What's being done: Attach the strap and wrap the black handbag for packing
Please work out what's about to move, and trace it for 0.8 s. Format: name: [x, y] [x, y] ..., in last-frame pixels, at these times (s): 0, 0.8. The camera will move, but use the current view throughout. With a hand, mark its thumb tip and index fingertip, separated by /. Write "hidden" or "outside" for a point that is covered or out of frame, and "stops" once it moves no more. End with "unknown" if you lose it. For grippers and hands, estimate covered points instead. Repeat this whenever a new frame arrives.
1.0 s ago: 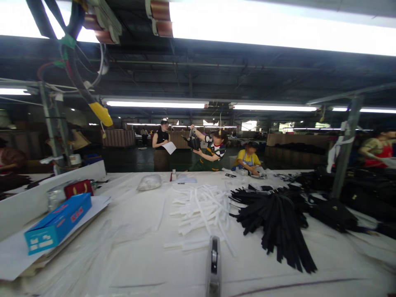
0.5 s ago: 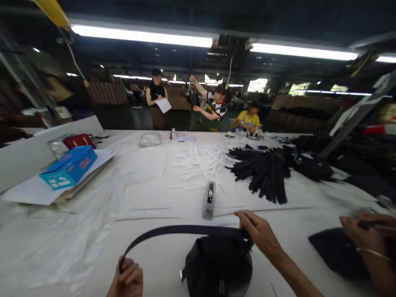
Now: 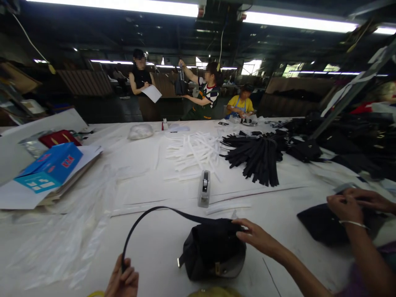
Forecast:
black bag strap: [170, 209] [206, 218]
left hand: [131, 261]/[127, 253] [168, 282]/[175, 272]
right hand: [239, 233]/[232, 222] [231, 211]/[228, 202]

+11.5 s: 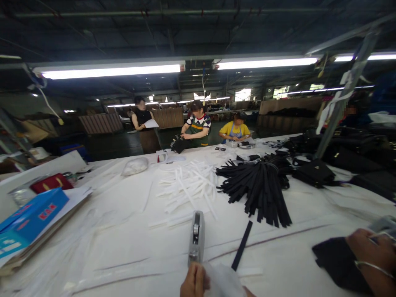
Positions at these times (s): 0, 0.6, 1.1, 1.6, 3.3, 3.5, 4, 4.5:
black bag strap: [242, 245] [242, 245] [242, 245] [242, 245] outside outside outside outside
clear plastic strap sleeve: [210, 272] [188, 253] [161, 265] outside hidden outside outside outside
bunch of clear plastic sleeves: [225, 282] [242, 277] [256, 280] outside stops
left hand: [201, 261]/[204, 275] [156, 234]/[159, 239] [138, 248]/[137, 252] [145, 265]/[149, 249] unknown
right hand: [245, 270]/[240, 260] outside/[250, 288] outside/[263, 261] outside [153, 170]/[168, 172] [89, 252]/[104, 264] outside outside

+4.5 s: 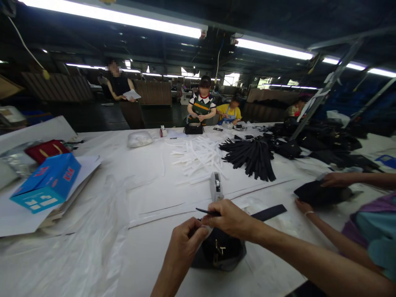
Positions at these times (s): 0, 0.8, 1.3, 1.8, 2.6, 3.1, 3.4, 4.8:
black bag strap: [269, 213] [260, 200] [259, 196] [257, 200] [248, 195] [223, 201] [191, 220] [214, 225]
clear plastic strap sleeve: [203, 230] [193, 233] [195, 236] [195, 239] [202, 225] [189, 218] [182, 230] [211, 223]
left hand: [205, 227]/[202, 238] [192, 234]/[194, 240] [192, 238]/[194, 245] [194, 239]/[195, 243] [201, 223]/[200, 229] [206, 203]/[203, 201] [201, 207]/[199, 214] [193, 235]/[195, 237]
right hand: [203, 223]/[211, 226] [208, 225]/[208, 219] [208, 222]/[208, 217] [207, 234]/[207, 229] [206, 203]/[203, 203] [198, 194]/[197, 188] [197, 194]/[194, 190] unknown

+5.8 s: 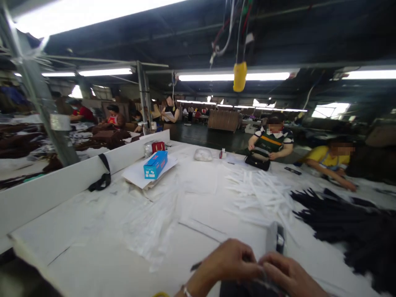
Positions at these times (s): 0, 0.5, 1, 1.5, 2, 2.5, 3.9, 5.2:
black handbag: [247, 290] [247, 290] [247, 290] [247, 290] [247, 290] [247, 290] [247, 290] outside
black bag strap: [260, 276] [257, 242] [248, 240] [252, 234] [278, 262] [278, 245] [301, 250] outside
clear plastic strap sleeve: [261, 276] [253, 237] [264, 247] [272, 239] [291, 260] [292, 243] [307, 247] [303, 246]
left hand: [263, 279]/[258, 275] [211, 228]/[209, 244] [196, 207]/[190, 218] [205, 214]/[203, 220] [262, 257]/[256, 270] [263, 232]/[257, 243] [239, 260]/[239, 265] [257, 271]/[259, 264]
right hand: [263, 268]/[268, 283] [291, 252]/[294, 264] [322, 293]/[317, 296] [302, 284]/[299, 281] [295, 269]/[289, 263] [293, 275]/[286, 231] [322, 264]/[312, 245] [283, 270]/[284, 282]

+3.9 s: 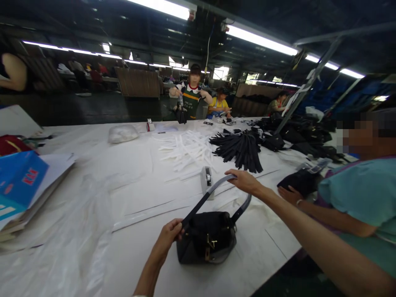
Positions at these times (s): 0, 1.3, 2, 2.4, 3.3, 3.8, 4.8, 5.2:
black bag strap: [220, 181] [257, 205] [247, 195] [239, 197] [215, 200] [212, 205] [217, 202] [216, 203]
clear plastic strap sleeve: [223, 180] [223, 196] stops
left hand: [184, 222]/[185, 222] [197, 221]/[198, 213] [194, 221]/[194, 214] [200, 221]/[199, 217] [203, 225]/[204, 221] [199, 217]/[201, 213] [201, 219]/[199, 208] [200, 215]/[199, 207]
right hand: [230, 183]/[224, 174] [213, 206]/[214, 213] [193, 210]/[191, 206] [199, 193]/[190, 196] [210, 199]/[207, 200] [210, 205]/[213, 209] stops

